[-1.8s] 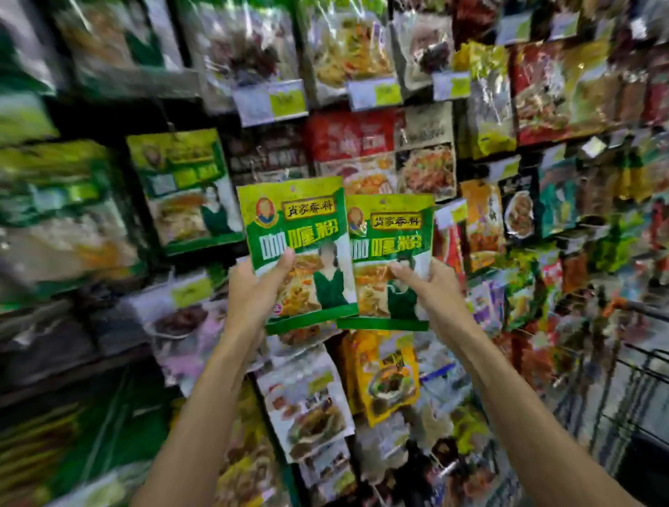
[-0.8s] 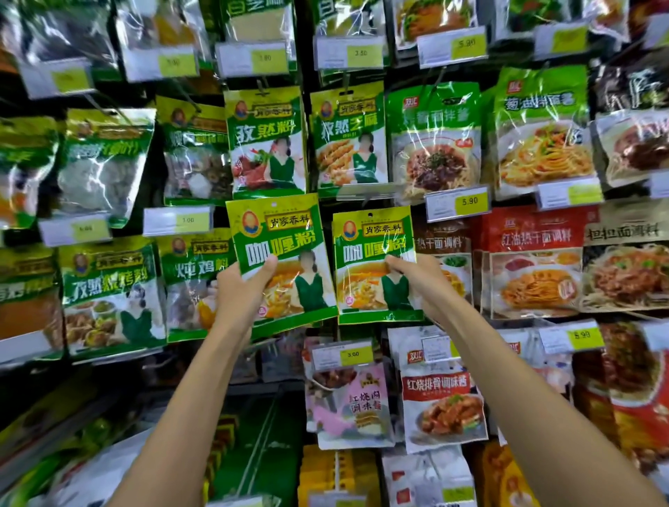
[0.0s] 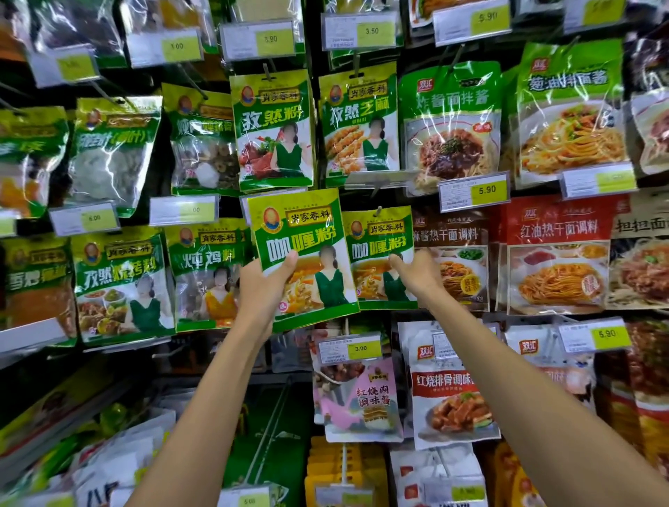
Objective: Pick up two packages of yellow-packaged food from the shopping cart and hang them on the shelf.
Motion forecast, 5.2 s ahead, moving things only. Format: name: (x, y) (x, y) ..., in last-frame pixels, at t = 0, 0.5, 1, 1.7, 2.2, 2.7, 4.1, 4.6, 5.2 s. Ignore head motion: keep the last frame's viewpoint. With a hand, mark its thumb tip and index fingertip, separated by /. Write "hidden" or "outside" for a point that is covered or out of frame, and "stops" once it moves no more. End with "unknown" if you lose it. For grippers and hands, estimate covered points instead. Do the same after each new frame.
yellow-green curry powder packet: (380, 258) (403, 242) hidden hidden hidden hidden hidden hidden hidden
yellow-green curry powder packet: (302, 258) (357, 276) (386, 263) (382, 259) (380, 270) (380, 270) hidden hidden hidden
left hand: (299, 250)/(296, 253) (347, 265)/(346, 280) (292, 210)/(278, 182) (295, 211)/(280, 184) (316, 240)/(311, 218) outside outside outside outside
right hand: (392, 254)/(405, 262) (374, 248)/(371, 265) (401, 236)/(398, 251) (395, 235)/(398, 238) (432, 252)/(431, 250) outside unknown

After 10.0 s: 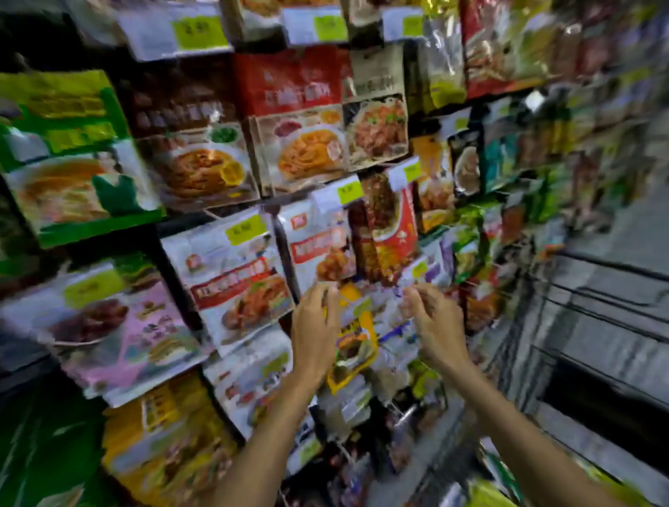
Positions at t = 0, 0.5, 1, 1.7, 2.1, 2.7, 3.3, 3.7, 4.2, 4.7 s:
yellow-green curry powder packet: hidden outside outside outside outside (460, 273) (217, 182) (112, 169) (100, 165) (108, 161)
yellow-green curry powder packet: hidden outside outside outside (483, 495) (380, 271) (20, 180) outside outside outside
left hand: (333, 288)/(339, 296) (500, 438)/(501, 450) outside outside (485, 480)/(479, 478) (373, 263)/(373, 265) outside outside outside outside
right hand: (409, 289)/(403, 301) (606, 494)/(605, 503) outside outside outside (469, 282)/(476, 304) (202, 188)/(228, 209) (105, 165)/(139, 196) (99, 163)/(120, 183) (123, 159)/(146, 165)

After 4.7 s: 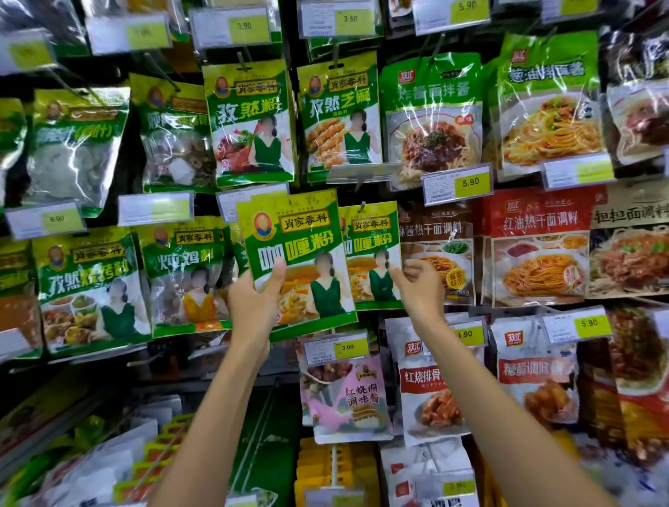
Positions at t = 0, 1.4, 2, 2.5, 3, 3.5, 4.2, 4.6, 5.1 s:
yellow-green curry powder packet: (298, 264) (368, 257) (366, 256) (354, 251) stops
left hand: (285, 250)/(271, 254) (279, 203)/(259, 181) (277, 208)/(262, 183) (591, 443)/(595, 441) outside outside outside outside outside
right hand: (390, 262)/(399, 266) (386, 244)/(381, 265) (390, 251)/(398, 255) outside unknown

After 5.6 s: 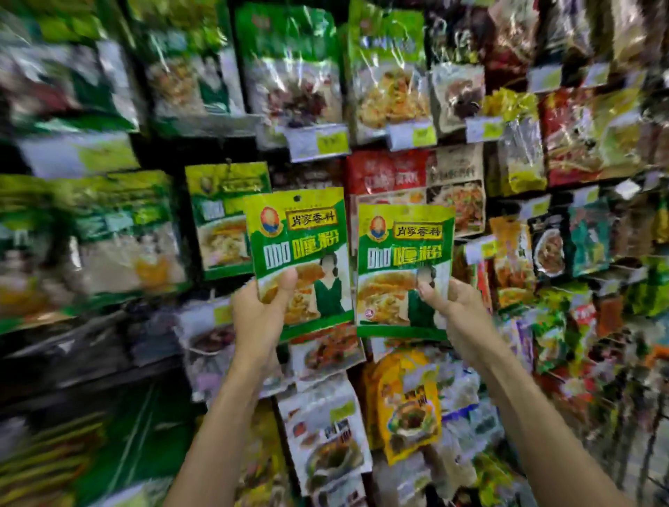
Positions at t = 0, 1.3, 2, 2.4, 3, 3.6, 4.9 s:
yellow-green curry powder packet: (403, 271) (246, 223) hidden hidden hidden hidden hidden
yellow-green curry powder packet: (299, 261) (101, 213) (227, 234) (249, 223) (238, 219) (227, 218) (227, 218)
left hand: (293, 267)/(290, 271) (91, 213)/(87, 213) (217, 235)/(222, 244) (92, 139)/(75, 110) (108, 157)/(86, 129) (185, 206)/(178, 185) outside
right hand: (417, 281)/(414, 285) (252, 218)/(251, 222) (248, 217)/(249, 240) (268, 207)/(271, 229) (257, 203)/(255, 221) (319, 233)/(317, 234) outside

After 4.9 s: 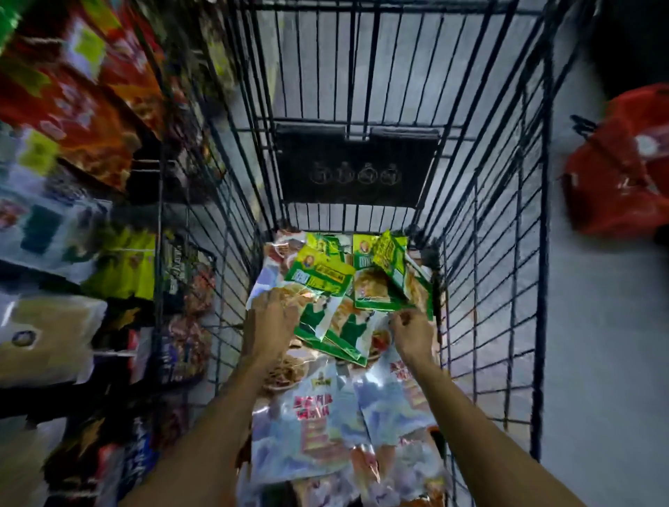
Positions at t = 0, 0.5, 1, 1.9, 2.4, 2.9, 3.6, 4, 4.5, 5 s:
yellow-green curry powder packet: (353, 329) (350, 328) (383, 352) (255, 230) hidden hidden hidden hidden hidden hidden
yellow-green curry powder packet: (311, 293) (310, 296) (312, 324) outside hidden hidden hidden hidden hidden hidden
left hand: (287, 305)/(279, 311) (303, 308)/(277, 290) (304, 349)/(295, 324) outside unknown
right hand: (393, 316)/(389, 326) (363, 325)/(375, 338) (379, 368)/(391, 374) (264, 256)/(281, 271) unknown

